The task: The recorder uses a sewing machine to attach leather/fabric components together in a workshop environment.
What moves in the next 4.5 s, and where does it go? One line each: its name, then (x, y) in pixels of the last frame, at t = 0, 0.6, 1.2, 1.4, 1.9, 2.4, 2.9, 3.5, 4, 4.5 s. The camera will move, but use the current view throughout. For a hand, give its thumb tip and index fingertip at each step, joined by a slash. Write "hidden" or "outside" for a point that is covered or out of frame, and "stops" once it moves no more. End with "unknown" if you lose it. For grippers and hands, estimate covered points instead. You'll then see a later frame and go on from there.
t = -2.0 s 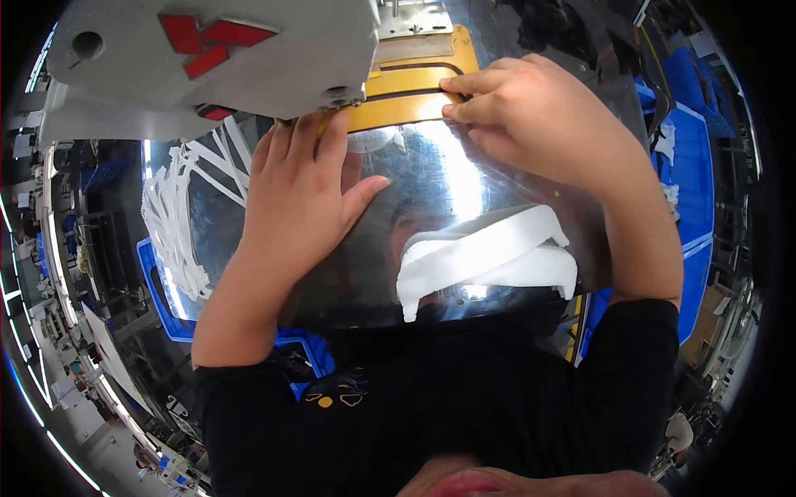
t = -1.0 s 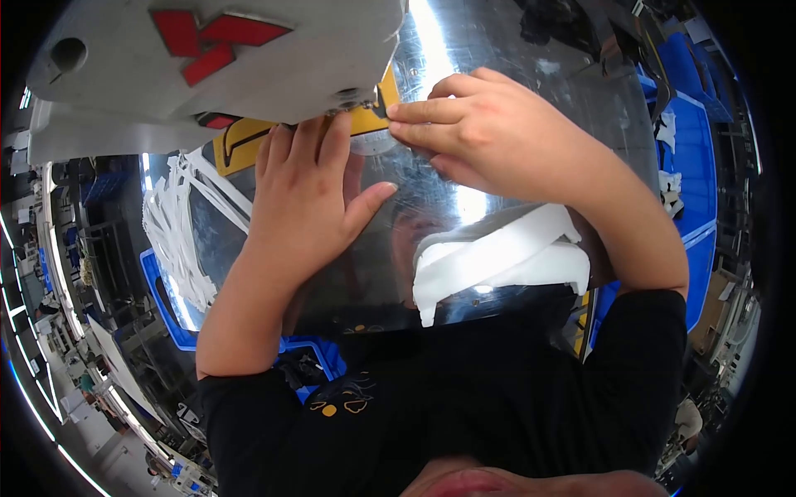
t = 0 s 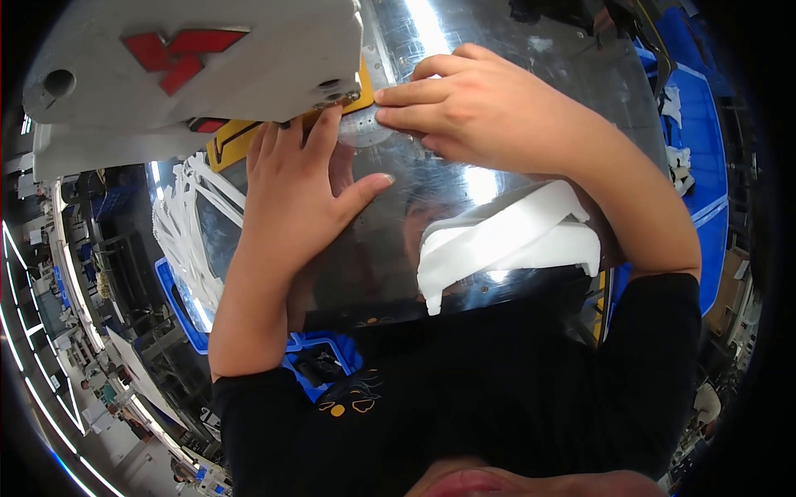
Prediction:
yellow hinged sewing template: (286, 123) (294, 132) (330, 123) (344, 116) (341, 119) (396, 108) (457, 89) (458, 83) (448, 86) (439, 88)
stitched black leather piece: (280, 125) (291, 135) (332, 133) (346, 125) (349, 124) (414, 99) (468, 79) (468, 79) (454, 83) (450, 84)
left hand: (377, 180)/(335, 100) (386, 208)/(341, 124) (418, 217)/(394, 129) (433, 217)/(414, 127) (421, 204)/(406, 131) (421, 205)/(392, 135) (416, 202)/(387, 126) unknown
right hand: (425, 136)/(388, 116) (429, 135)/(400, 122) (443, 130)/(454, 124) (451, 121)/(464, 113) (442, 119)/(454, 109) (455, 86)/(448, 68) (519, 22)/(521, 21) (498, 55)/(494, 46) (508, 98)/(495, 88) (495, 118)/(481, 98)

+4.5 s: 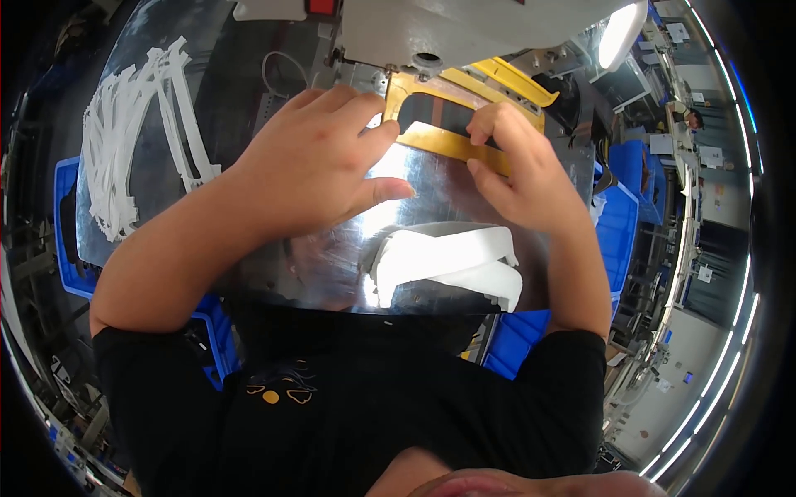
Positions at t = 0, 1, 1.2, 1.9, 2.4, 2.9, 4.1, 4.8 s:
stitched black leather piece: (453, 116) (500, 173) (237, 19) hidden hidden hidden hidden hidden
white notched outline strip: hidden (161, 143) (174, 131) (196, 110) (279, 207) (435, 108) (457, 127) (459, 129)
left hand: (393, 192)/(388, 125) (426, 190)/(420, 160) (74, 132)/(77, 101) (213, 178)/(185, 193) (205, 221)/(201, 211) (481, 54)/outside (374, 183)/(383, 114) (371, 179)/(382, 125)
right hand: (479, 160)/(481, 139) (518, 171)/(530, 146) (555, 164)/(559, 134) (507, 161)/(505, 135) (498, 175)/(495, 150) (461, 249)/(464, 136) (507, 149)/(535, 146) (521, 174)/(537, 162)

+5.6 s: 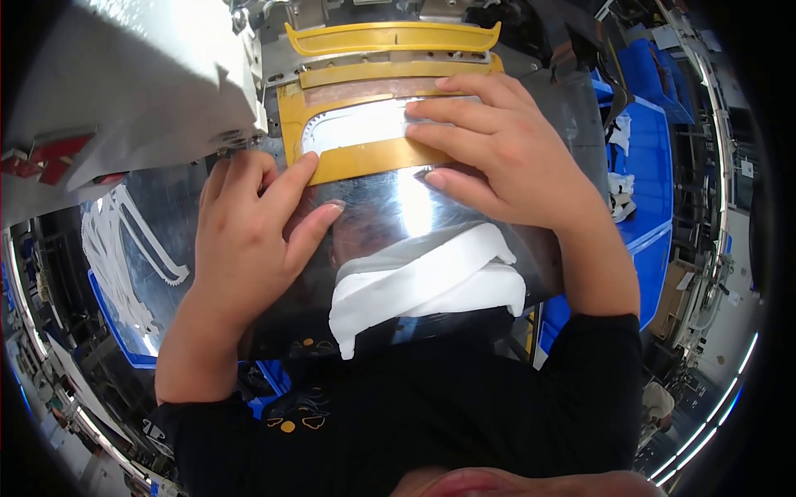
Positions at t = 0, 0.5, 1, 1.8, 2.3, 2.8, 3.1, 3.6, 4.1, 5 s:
white curved fabric piece: (420, 276) (420, 276) (420, 276) (404, 268) (405, 260) (439, 227) (398, 227) (682, 177) (392, 120) (389, 120)
white curved fabric piece: hidden hidden hidden hidden hidden hidden hidden (377, 220) (391, 220) (398, 220)
left hand: (322, 213)/(307, 163) (321, 214)/(305, 166) (328, 213)/(306, 185) (378, 260)/(357, 253) (378, 269)/(362, 267) (377, 306)/(377, 274) (395, 290)/(376, 238) (340, 238)/(316, 226) (330, 215)/(311, 190) (329, 213)/(320, 161)
right hand: (434, 173)/(424, 135) (432, 170)/(421, 133) (500, 75)/(492, 54) (404, 276)/(409, 250) (403, 250)/(406, 235) (489, 221)/(489, 208) (420, 211)/(425, 197) (733, 122)/(710, 85) (359, 112)/(370, 102) (366, 108)/(386, 90)

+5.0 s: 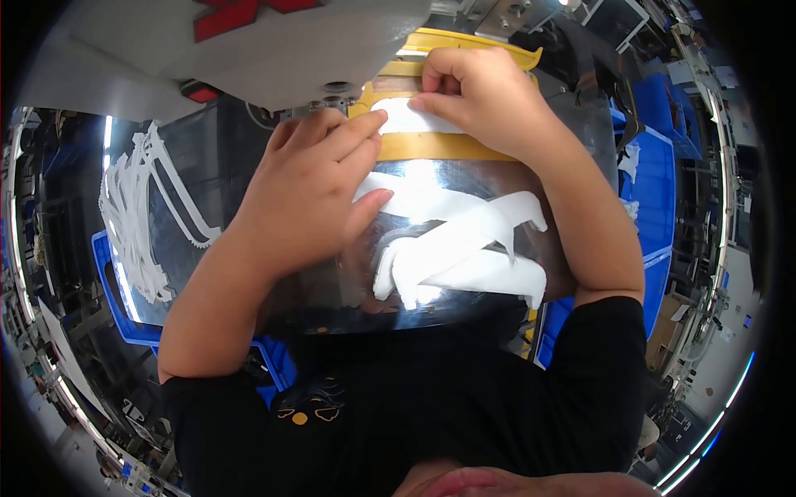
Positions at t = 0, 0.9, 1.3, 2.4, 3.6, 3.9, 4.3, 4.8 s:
left hand: (373, 195)/(372, 145) (353, 196)/(351, 146) (351, 202)/(349, 149) (358, 194)/(352, 146) (368, 182)/(357, 149) (378, 204)/(380, 149) (380, 211)/(376, 147) (372, 198)/(375, 149)
right hand: (417, 104)/(435, 92) (494, 120)/(519, 133) (530, 137)/(539, 133) (532, 9)/(545, 15) (423, 109)/(433, 102) (420, 110)/(434, 104) (422, 112)/(436, 105) (411, 118)/(412, 98)

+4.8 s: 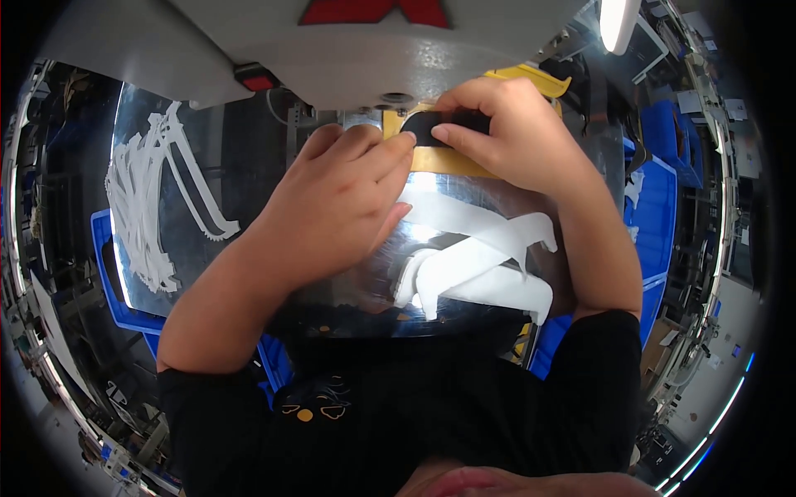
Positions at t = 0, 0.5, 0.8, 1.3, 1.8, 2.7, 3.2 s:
black curved leather piece: (458, 128) (444, 130) (444, 132) (475, 130) (472, 137) (479, 137) (471, 135)
left hand: (395, 206)/(404, 157) (390, 199)/(403, 156) (391, 202)/(401, 160) (389, 195)/(398, 144) (378, 192)/(392, 135) (370, 200)/(383, 134) (365, 219)/(369, 150)
right hand: (441, 131)/(442, 111) (428, 121)/(432, 112) (426, 116)/(441, 107) (515, 133)/(535, 144) (519, 144)/(537, 160) (546, 174)/(542, 160) (552, 188)/(539, 174)

